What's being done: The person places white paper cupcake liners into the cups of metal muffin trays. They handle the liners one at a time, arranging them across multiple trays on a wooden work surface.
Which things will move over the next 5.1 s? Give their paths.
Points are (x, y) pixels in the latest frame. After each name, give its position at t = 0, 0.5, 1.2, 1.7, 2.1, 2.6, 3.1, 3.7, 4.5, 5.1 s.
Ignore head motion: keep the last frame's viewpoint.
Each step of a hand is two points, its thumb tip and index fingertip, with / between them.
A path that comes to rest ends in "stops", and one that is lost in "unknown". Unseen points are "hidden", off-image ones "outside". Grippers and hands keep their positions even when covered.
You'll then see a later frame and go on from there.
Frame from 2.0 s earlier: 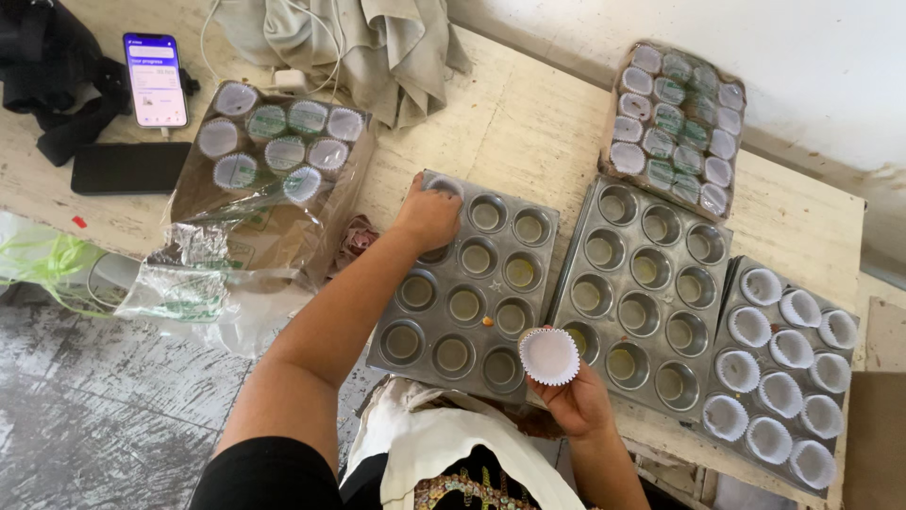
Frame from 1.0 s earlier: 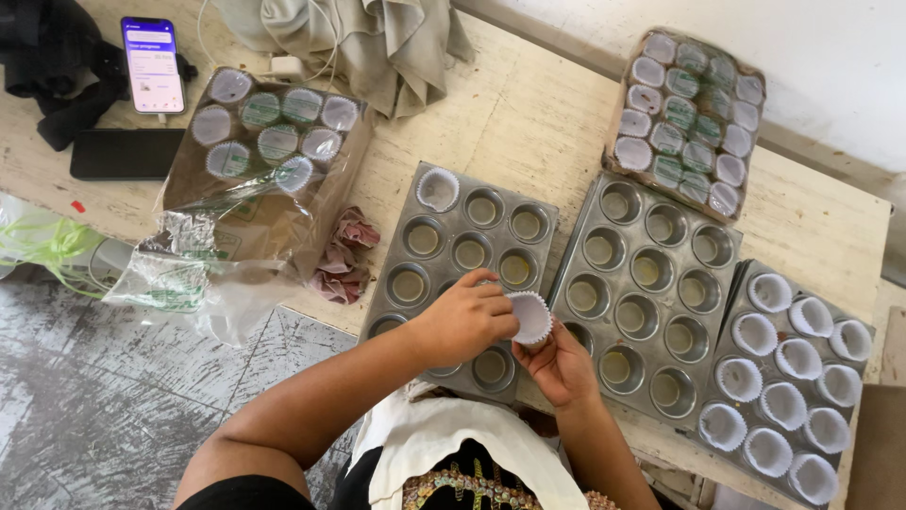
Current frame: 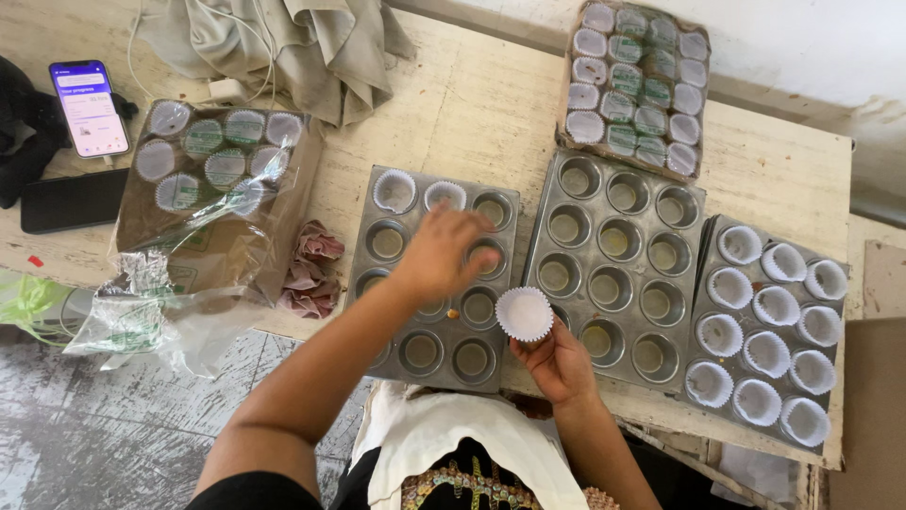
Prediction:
stack of white cupcake liners: (524, 315) (522, 314) (540, 322) (500, 312) (498, 309) (494, 317) (487, 318) (502, 314) (518, 317) (523, 315)
white paper cupcake liner: hidden hidden hidden hidden (439, 261) (388, 238) stops
white paper cupcake liner: hidden hidden hidden hidden hidden hidden hidden (484, 275) (437, 247) (437, 247)
left hand: (495, 262)/(489, 235) (505, 338)/(511, 332) (516, 239)/(500, 227) (474, 342)/(491, 333) (430, 295)/(431, 285) (427, 277)/(414, 244) (469, 358)/(487, 344) (464, 299)/(463, 288) (497, 357)/(508, 324) (511, 338)/(519, 325)
right hand: (556, 317)/(537, 308) (553, 316)/(533, 310) (571, 325)/(553, 317) (534, 308)/(518, 306) (530, 309)/(512, 307) (529, 317)/(512, 312) (524, 314)/(507, 311) (537, 313)/(520, 309) (549, 317)/(533, 312) (554, 320)/(534, 313)

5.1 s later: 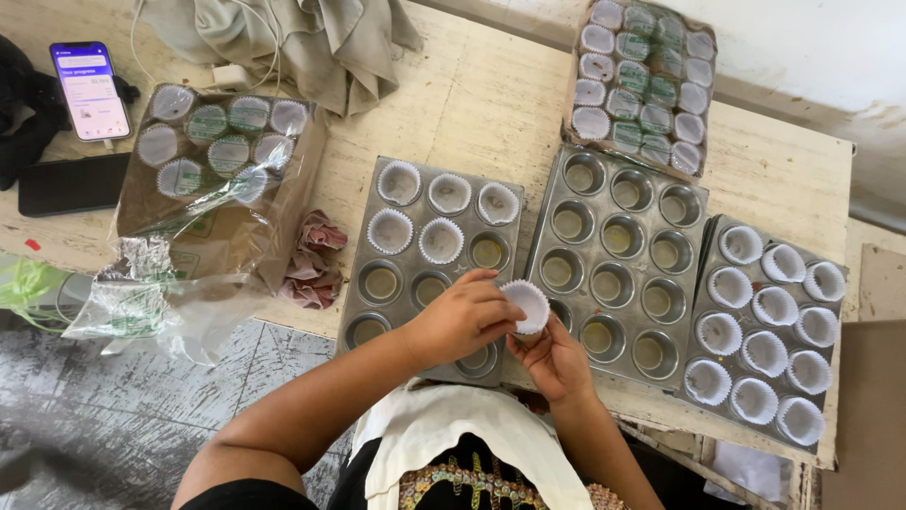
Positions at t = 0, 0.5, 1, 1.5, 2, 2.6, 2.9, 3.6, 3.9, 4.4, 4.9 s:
stack of white cupcake liners: (524, 307) (543, 310) (546, 311) (543, 310) (518, 306) (478, 308) (479, 309) (476, 311) (467, 314) (488, 315) (511, 309)
white paper cupcake liner: (524, 305) (504, 252) (493, 250) stops
white paper cupcake liner: hidden hidden hidden hidden hidden (439, 287) (377, 276) stops
left hand: (512, 330)/(520, 317) (492, 256)/(507, 250) (458, 298)/(484, 264) (510, 279)/(490, 265) (497, 329)/(499, 294) (437, 324)/(436, 308) (374, 300)/(378, 292) (427, 345)/(439, 310) (446, 349)/(463, 339) (441, 320)/(441, 307) (450, 324)/(439, 302)
right hand: (553, 314)/(534, 307) (570, 320)/(553, 309) (576, 321)/(558, 310) (572, 319)/(554, 308) (550, 311)/(531, 303) (511, 302)/(494, 298) (516, 306)/(498, 300) (512, 306)/(496, 301) (505, 306)/(489, 303) (521, 312)/(502, 308) (542, 310)/(524, 306)

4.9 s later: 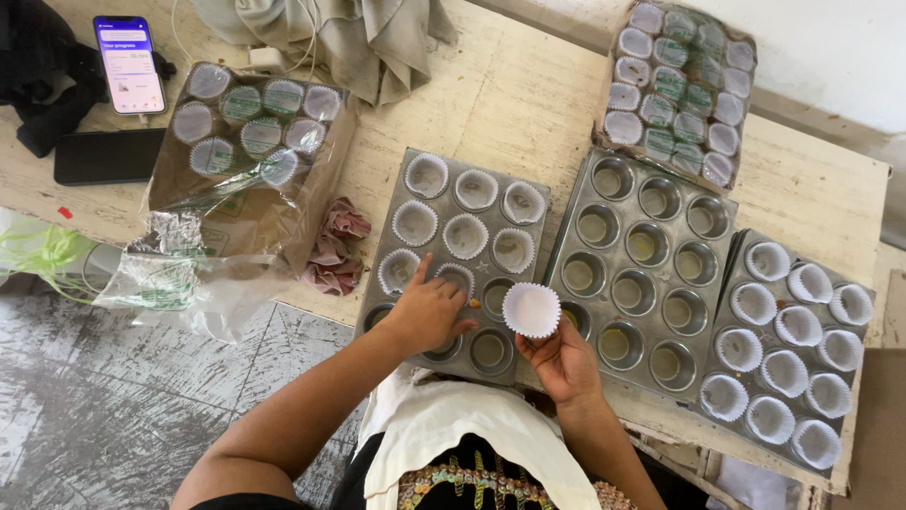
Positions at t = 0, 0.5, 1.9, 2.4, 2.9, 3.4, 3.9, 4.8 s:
stack of white cupcake liners: (531, 310) (526, 316) (496, 305) (491, 302) (468, 316) (506, 294) (509, 300) (553, 330)
left hand: (472, 320)/(461, 298) (511, 344)/(529, 335) (479, 336)/(492, 329) (392, 353)/(391, 339) (444, 356)/(463, 336) (437, 352)/(445, 342) (453, 357)/(455, 334) (514, 362)/(519, 346)
right hand: (563, 314)/(545, 308) (558, 315)/(542, 311) (533, 302)/(515, 296) (523, 298)/(508, 294) (509, 301)/(492, 297) (539, 290)/(521, 287) (546, 297)/(528, 294) (580, 335)/(559, 323)

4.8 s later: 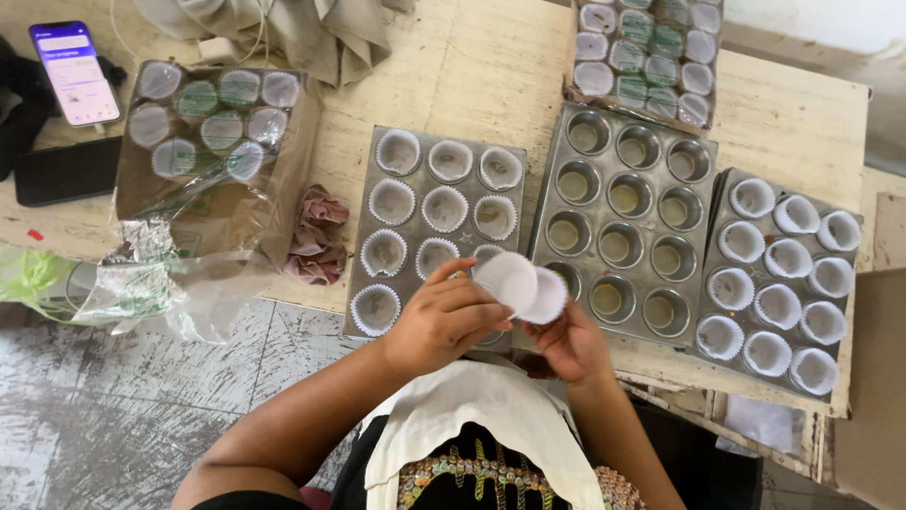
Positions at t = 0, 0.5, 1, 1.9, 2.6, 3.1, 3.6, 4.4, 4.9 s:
stack of white cupcake liners: (542, 296) (585, 327) (518, 356) (673, 389) (865, 435) (854, 414) (695, 345) (506, 271) (528, 287)
metal muffin tray: (440, 237) (440, 237) (439, 238) (540, 209) (772, 294) (790, 304) (796, 286) stops
white paper cupcake liner: (398, 152) (398, 152) (398, 152) (495, 88) (752, 201) (773, 215) (766, 197) stops
white paper cupcake liner: (450, 160) (450, 160) (450, 160) (562, 102) (802, 222) (818, 234) (810, 214) stops
white paper cupcake liner: (500, 167) (500, 167) (500, 167) (627, 117) (848, 242) (863, 251) (854, 231) stops
white paper cupcake liner: (392, 201) (392, 201) (392, 201) (485, 157) (737, 246) (762, 260) (756, 242) stops
white paper cupcake liner: (444, 208) (444, 208) (444, 208) (553, 170) (789, 266) (809, 279) (802, 259) stops
white paper cupcake liner: (494, 217) (494, 217) (494, 217) (615, 182) (831, 285) (843, 295) (847, 277) stops
white paper cupcake liner: (384, 254) (384, 254) (384, 254) (474, 227) (717, 291) (740, 304) (745, 290) stops
white paper cupcake liner: (437, 259) (437, 259) (437, 259) (542, 240) (770, 313) (791, 323) (793, 307) stops
white paper cupcake liner: (487, 262) (487, 262) (487, 262) (608, 248) (821, 335) (831, 341) (839, 324) stops
white paper cupcake liner: (375, 309) (375, 309) (375, 309) (462, 298) (693, 341) (716, 350) (732, 340) stops
white paper cupcake liner: (429, 313) (428, 314) (428, 314) (532, 309) (753, 364) (771, 372) (781, 357) stops
white paper cupcake liner: (507, 283) (489, 321) (484, 323) (599, 319) (809, 388) (822, 392) (829, 374) stops
white paper cupcake liner: hidden hidden hidden hidden hidden hidden hidden (502, 261) (412, 161)
left hand: (499, 334)/(502, 317) (480, 350)/(475, 343) (349, 274)/(347, 260) (434, 260)/(433, 239) (684, 309)/(670, 293) (727, 314)/(712, 297) (704, 386)/(712, 377) (488, 286)/(500, 271) (418, 176)/(423, 173)
right hand: (570, 298)/(548, 288) (613, 330)/(595, 319) (540, 327)/(516, 325) (690, 366)/(650, 331) (871, 431)/(854, 415) (869, 416)/(850, 398) (699, 340)/(676, 327) (533, 270)/(509, 266) (555, 285)/(535, 279)

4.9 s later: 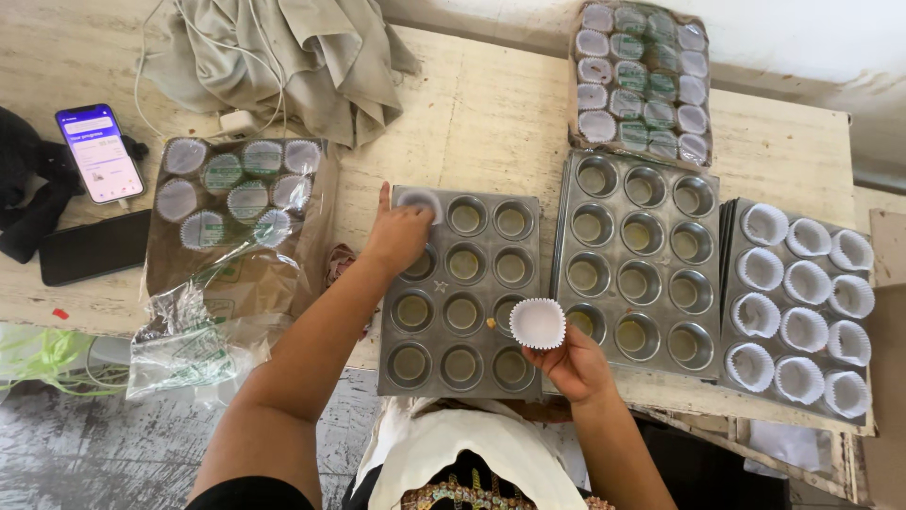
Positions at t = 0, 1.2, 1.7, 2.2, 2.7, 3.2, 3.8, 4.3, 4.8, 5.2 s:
stack of white cupcake liners: (538, 323) (520, 308) (527, 304) (533, 298) (557, 308) (555, 309) (507, 298) (504, 300) (511, 306) (497, 307)
white paper cupcake liner: hidden (474, 197) (461, 212) stops
white paper cupcake liner: hidden hidden hidden (536, 286) (517, 193) (508, 216) stops
white paper cupcake liner: hidden hidden hidden hidden hidden hidden (509, 288) (457, 242) (404, 253) (407, 257)
left hand: (426, 223)/(430, 220) (474, 221)/(476, 216) (503, 253)/(499, 231) (520, 318)/(525, 307) (514, 222)/(515, 215) (533, 253)/(534, 231) (494, 323)/(495, 310) (439, 263)/(437, 253) (423, 277)/(417, 265) (485, 342)/(503, 326)
right hand: (564, 320)/(544, 315) (550, 308)/(533, 304) (563, 303)/(545, 297) (561, 300)/(543, 292) (585, 318)/(570, 309) (585, 316)/(569, 308) (532, 298)/(510, 294) (532, 301)/(513, 299) (541, 308)/(524, 306) (531, 304)/(511, 301)

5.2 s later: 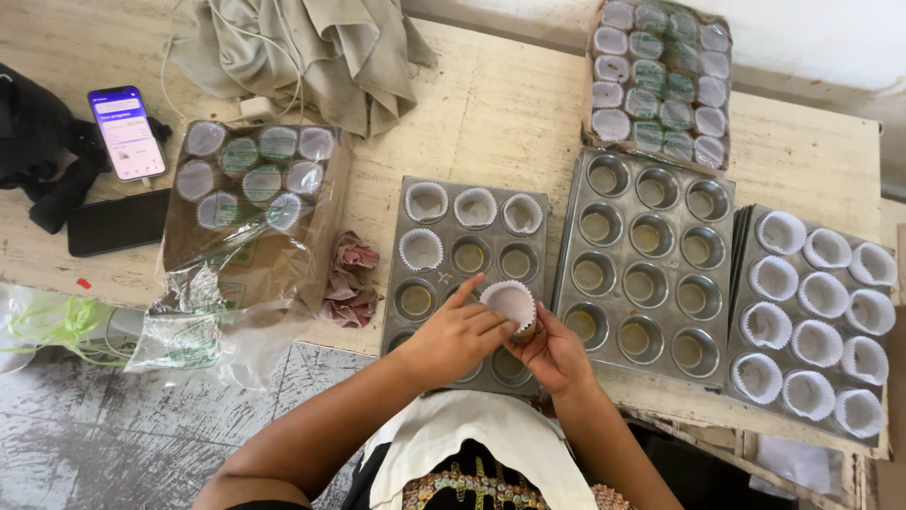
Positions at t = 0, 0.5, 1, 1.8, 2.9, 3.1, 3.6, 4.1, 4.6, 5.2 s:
stack of white cupcake liners: (508, 307) (503, 306) (525, 303) (551, 306) (602, 322) (612, 324) (600, 315) (589, 309) (597, 320) (598, 329)
white paper cupcake liner: hidden (501, 304) (498, 247) (473, 256) stops
white paper cupcake liner: hidden hidden hidden hidden hidden hidden (495, 237) (417, 301) stops
left hand: (493, 340)/(513, 325) (493, 336)/(488, 325) (478, 271)/(481, 265) (526, 330)/(536, 301) (525, 286)/(517, 272) (527, 295)/(515, 275) (499, 262)/(494, 254) (421, 328)/(419, 316) (515, 286)/(518, 270) (518, 299)/(511, 283)
right hand: (544, 307)/(524, 303) (529, 305)/(508, 304) (553, 309)/(533, 302) (574, 315)/(557, 307) (618, 328)/(604, 314) (629, 330)/(614, 315) (615, 319)/(603, 306) (607, 311)/(590, 296) (613, 324)/(599, 310) (616, 331)/(601, 319)

